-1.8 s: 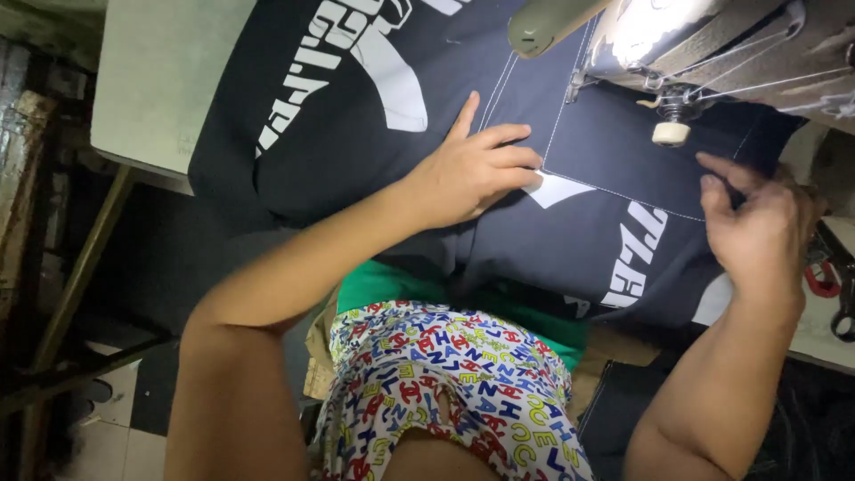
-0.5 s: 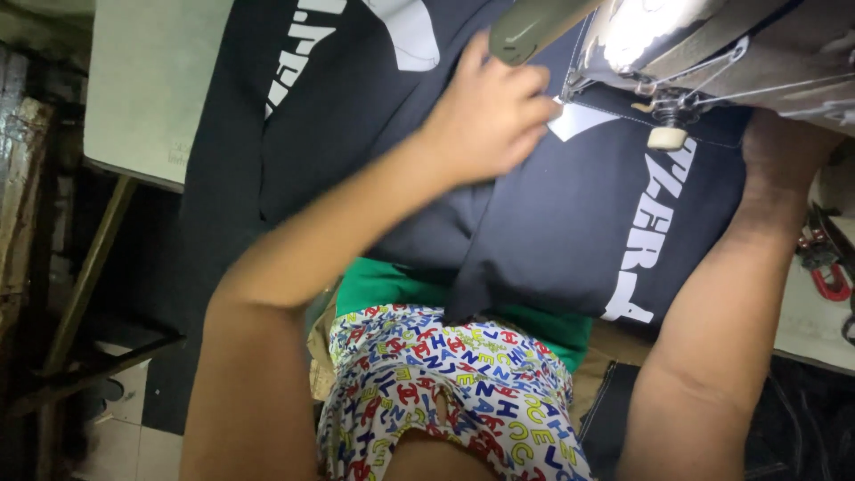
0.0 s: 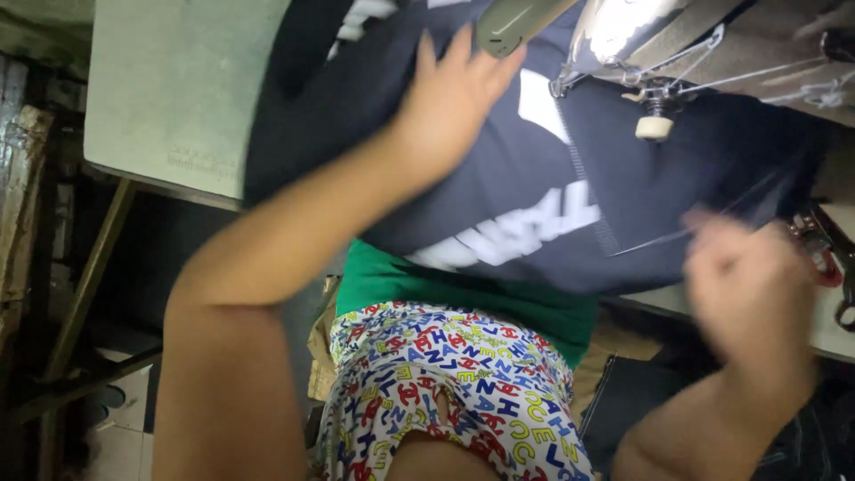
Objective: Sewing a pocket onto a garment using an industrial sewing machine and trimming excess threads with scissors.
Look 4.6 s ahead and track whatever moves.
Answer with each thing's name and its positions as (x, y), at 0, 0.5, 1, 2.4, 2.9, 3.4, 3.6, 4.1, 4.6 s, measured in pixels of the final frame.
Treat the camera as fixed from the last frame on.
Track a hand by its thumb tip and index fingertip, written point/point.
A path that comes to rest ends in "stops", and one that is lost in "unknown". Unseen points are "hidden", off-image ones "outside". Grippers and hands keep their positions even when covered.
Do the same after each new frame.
black garment with white print: (534, 147) (547, 149) (542, 132) (542, 80) (547, 88) (618, 141) (630, 165) (626, 168) (629, 176)
left hand: (476, 98)/(526, 48) (507, 149)/(532, 125) (515, 114)/(548, 84) (504, 96)/(547, 100) (512, 96)/(512, 92) (532, 86)/(558, 38) (513, 77)/(521, 65) (540, 103)/(551, 70) (505, 127)/(482, 93)
right hand: (705, 246)/(696, 220) (569, 236)/(559, 207) (581, 203)/(571, 171) (637, 101)/(631, 79) (819, 108)/(827, 96) (697, 229)/(691, 217) (606, 283)/(610, 258) (611, 286)/(615, 263) (729, 228)/(735, 222)

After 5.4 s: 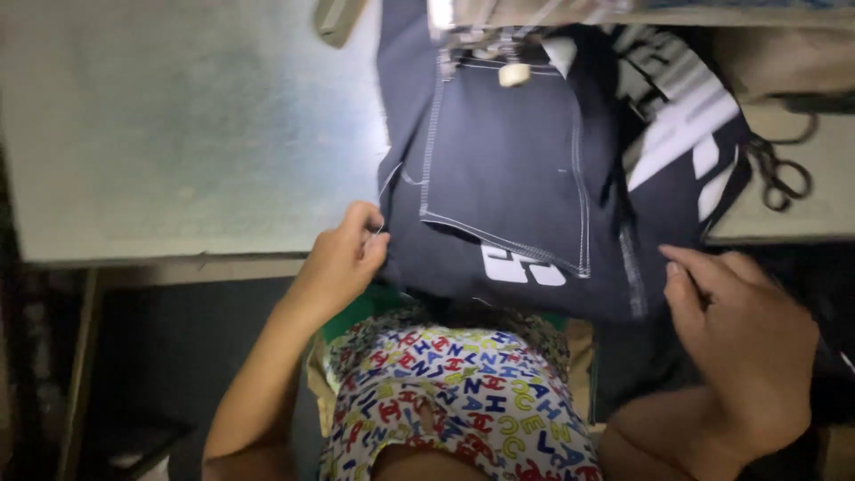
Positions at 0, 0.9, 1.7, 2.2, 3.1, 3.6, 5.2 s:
black garment with white print: (548, 167) (551, 162) (546, 150) (561, 150) (547, 149) (539, 141) (428, 106)
left hand: (385, 239)/(372, 230) (446, 200)/(438, 137) (415, 162)/(442, 154) (411, 118)/(439, 109) (401, 17)/(395, 19) (421, 13)/(382, 22) (421, 91)/(426, 76)
right hand: (687, 262)/(676, 238) (522, 179)/(512, 135) (519, 106)/(507, 66) (551, 62)/(552, 55) (684, 174)/(733, 147) (646, 182)/(669, 125) unknown

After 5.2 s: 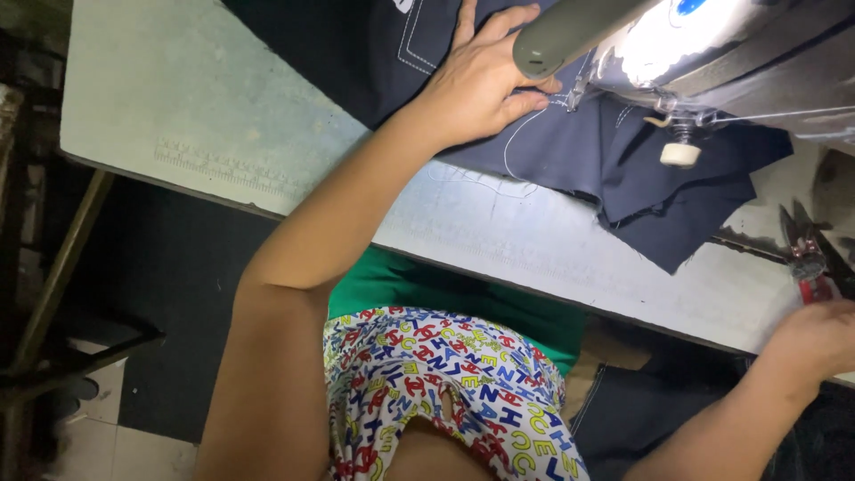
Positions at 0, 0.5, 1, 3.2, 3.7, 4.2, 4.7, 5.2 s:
black garment with white print: (548, 120) (548, 115) (548, 110) (423, 136) (401, 136) (369, 142) (367, 143) (377, 142)
red-handled thread snips: (807, 261) (807, 261) (807, 261) (807, 261) (807, 261) (807, 261) (775, 232) (561, 179)

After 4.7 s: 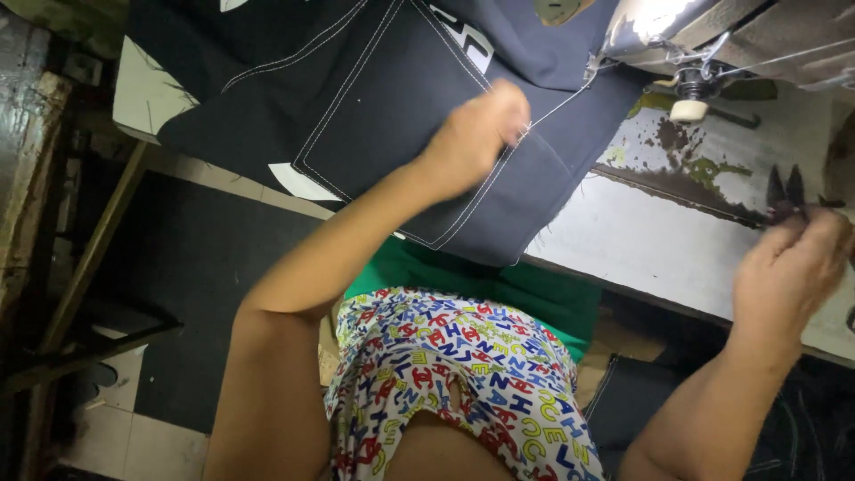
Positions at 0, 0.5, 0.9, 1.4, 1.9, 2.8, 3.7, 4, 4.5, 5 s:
black garment with white print: (387, 114) (396, 116) (395, 116) (392, 115) (391, 117) (368, 109) (364, 119) stops
red-handled thread snips: (785, 207) (571, 151) (563, 146) (549, 133) (563, 139) (580, 191) (541, 172) (530, 165) (538, 167) (531, 157)
left hand: (497, 115)/(511, 129) (520, 146)/(507, 143) (517, 125)/(509, 128) (509, 115)/(504, 116) (484, 99)/(491, 83) (401, 145)/(430, 125) (443, 137)/(448, 135) (429, 130)/(438, 128) (433, 114)/(434, 124) (431, 116)/(434, 123)
right hand: (799, 224)/(800, 208) (558, 159)/(586, 159) (550, 152)/(578, 160) (554, 142)/(573, 159) (559, 136)/(588, 165) (564, 184)/(578, 181) (521, 169)/(546, 175) (508, 169)/(540, 178) (519, 170)/(544, 180) (512, 160)/(538, 170)

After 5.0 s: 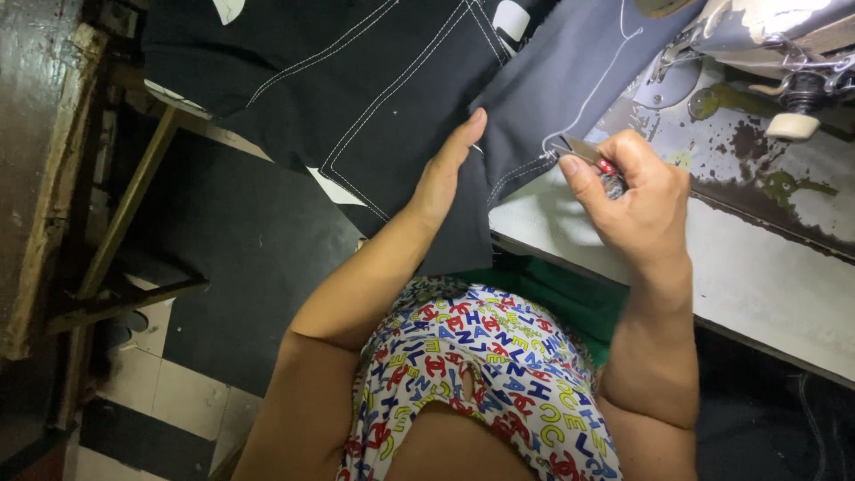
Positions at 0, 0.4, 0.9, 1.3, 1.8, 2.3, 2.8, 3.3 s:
black garment with white print: (414, 100) (413, 98) (411, 104) (398, 137) (418, 117) (457, 126) (594, 151) (606, 164)
red-handled thread snips: (600, 164) (607, 176) (594, 189) (817, 222) outside stops
left hand: (484, 105)/(482, 109) (473, 131)/(487, 115) (497, 135)/(503, 137) (512, 230)/(542, 244) outside (404, 7)/outside outside outside
right hand: (568, 159)/(596, 172) (576, 176)/(598, 186) (578, 178)/(593, 188) (801, 198)/(813, 213) (530, 201)/(560, 175) (683, 226)/(678, 176) unknown

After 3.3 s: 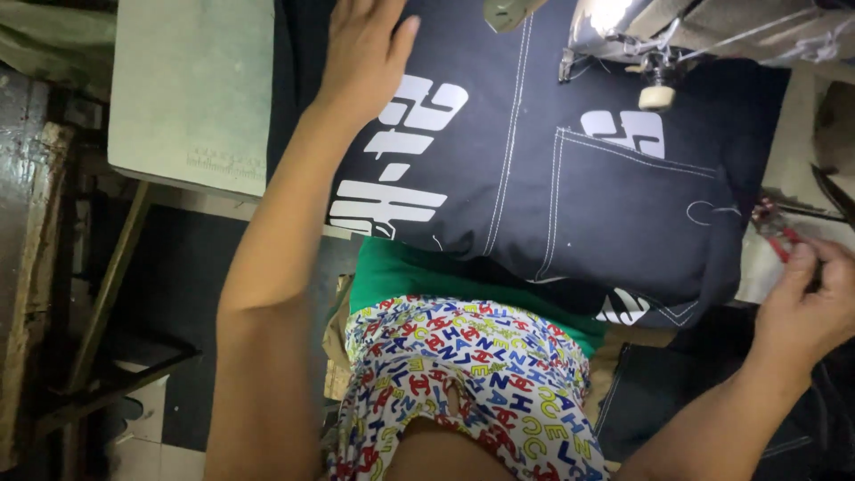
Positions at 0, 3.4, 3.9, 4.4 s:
black garment with white print: (521, 160) (559, 160) (571, 170) (567, 176)
left hand: (402, 27)/outside (551, 175)/(554, 165) (545, 177)/(584, 143) (520, 359)/(527, 361)

